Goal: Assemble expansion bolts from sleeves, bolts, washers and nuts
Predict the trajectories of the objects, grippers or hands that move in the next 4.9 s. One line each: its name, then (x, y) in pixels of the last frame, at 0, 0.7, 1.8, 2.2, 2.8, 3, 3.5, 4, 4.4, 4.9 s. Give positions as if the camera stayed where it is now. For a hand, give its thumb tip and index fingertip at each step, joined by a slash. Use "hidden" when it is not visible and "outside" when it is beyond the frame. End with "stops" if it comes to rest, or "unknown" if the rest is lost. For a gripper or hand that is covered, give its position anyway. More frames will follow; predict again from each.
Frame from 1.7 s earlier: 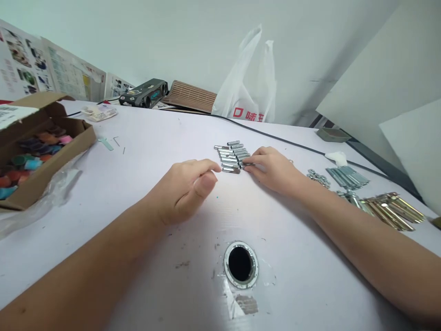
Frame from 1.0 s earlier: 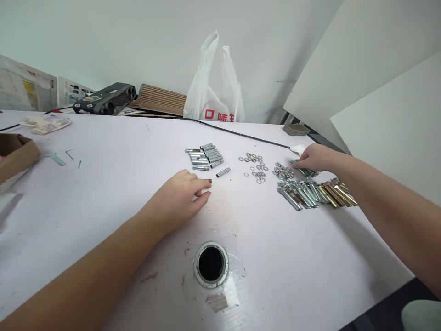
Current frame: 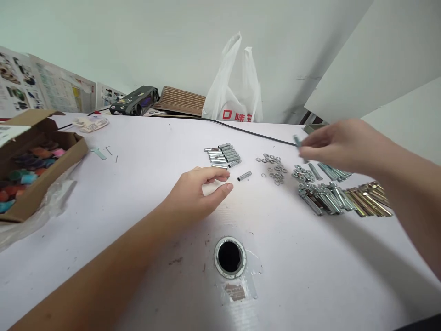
silver expansion sleeve: (245, 176) (244, 179) (198, 164) (197, 171) (199, 168) (199, 167) (200, 166) (196, 169) (200, 167) (199, 167)
silver threaded bolt: (300, 148) (200, 166) (198, 161) (198, 168) (200, 166) (199, 166) (200, 165) (196, 167) (200, 165) (200, 165)
small metal washer: hidden hidden hidden hidden hidden (253, 161) (240, 158) stops
left hand: (232, 185)/(230, 176) (210, 170)/(206, 166) (203, 178)/(201, 175) (205, 183)/(202, 175) (207, 175)/(203, 173) stops
right hand: (300, 156)/(302, 159) (246, 177)/(241, 170) (217, 148)/(208, 131) (258, 176)/(265, 178) (258, 163)/(262, 161) (259, 163)/(263, 163) (251, 159)/(256, 154) (256, 153)/(260, 151) (245, 152)/(249, 150) (240, 154)/(243, 154)

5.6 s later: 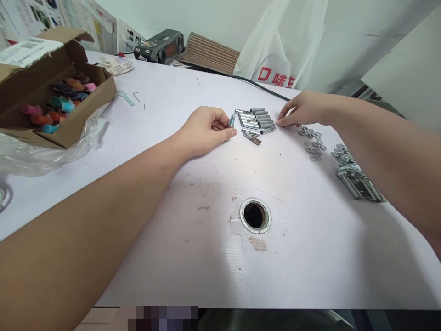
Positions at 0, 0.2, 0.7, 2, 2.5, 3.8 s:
small metal washer: (277, 124) (278, 122) (234, 105) (217, 124) (219, 125) hidden
right hand: (275, 124)/(280, 123) (277, 125)/(284, 127) (238, 103)/(249, 108) (219, 123)/(231, 122) (224, 120)/(236, 126) unknown

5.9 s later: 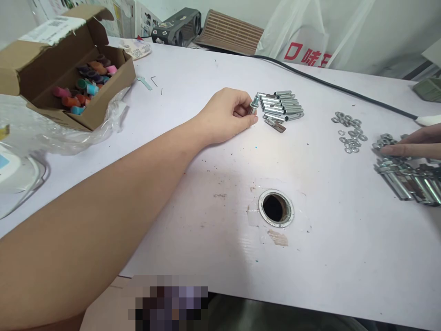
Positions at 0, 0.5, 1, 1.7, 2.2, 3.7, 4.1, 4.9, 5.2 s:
silver threaded bolt: (255, 105) (255, 107) (255, 107) (253, 109) (255, 110) (251, 112) (251, 111) (254, 110) (254, 114)
left hand: (254, 122)/(253, 120) (253, 123)/(252, 121) (253, 122)/(251, 121) (252, 125)/(249, 121) (254, 125)/(253, 123) (255, 128)/(250, 126) (256, 128)/(254, 126) (253, 128)/(237, 123) (257, 129)/(248, 128)

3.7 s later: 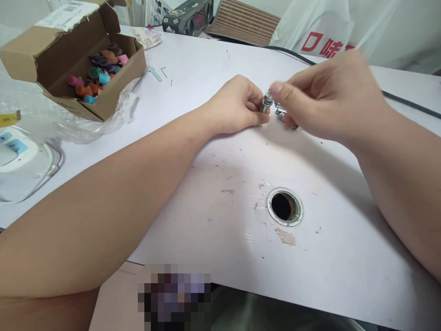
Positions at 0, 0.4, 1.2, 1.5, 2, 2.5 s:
left hand: (269, 122)/(264, 120) (269, 123)/(268, 121) (266, 123)/(250, 117) (270, 124)/(261, 122) (270, 124)/(262, 121) (263, 123)/(260, 126)
right hand: (276, 91)/(281, 116) (286, 83)/(294, 112) (261, 109)/(273, 113) (265, 103)/(271, 111) (272, 100)/(279, 111) (269, 102)/(272, 103)

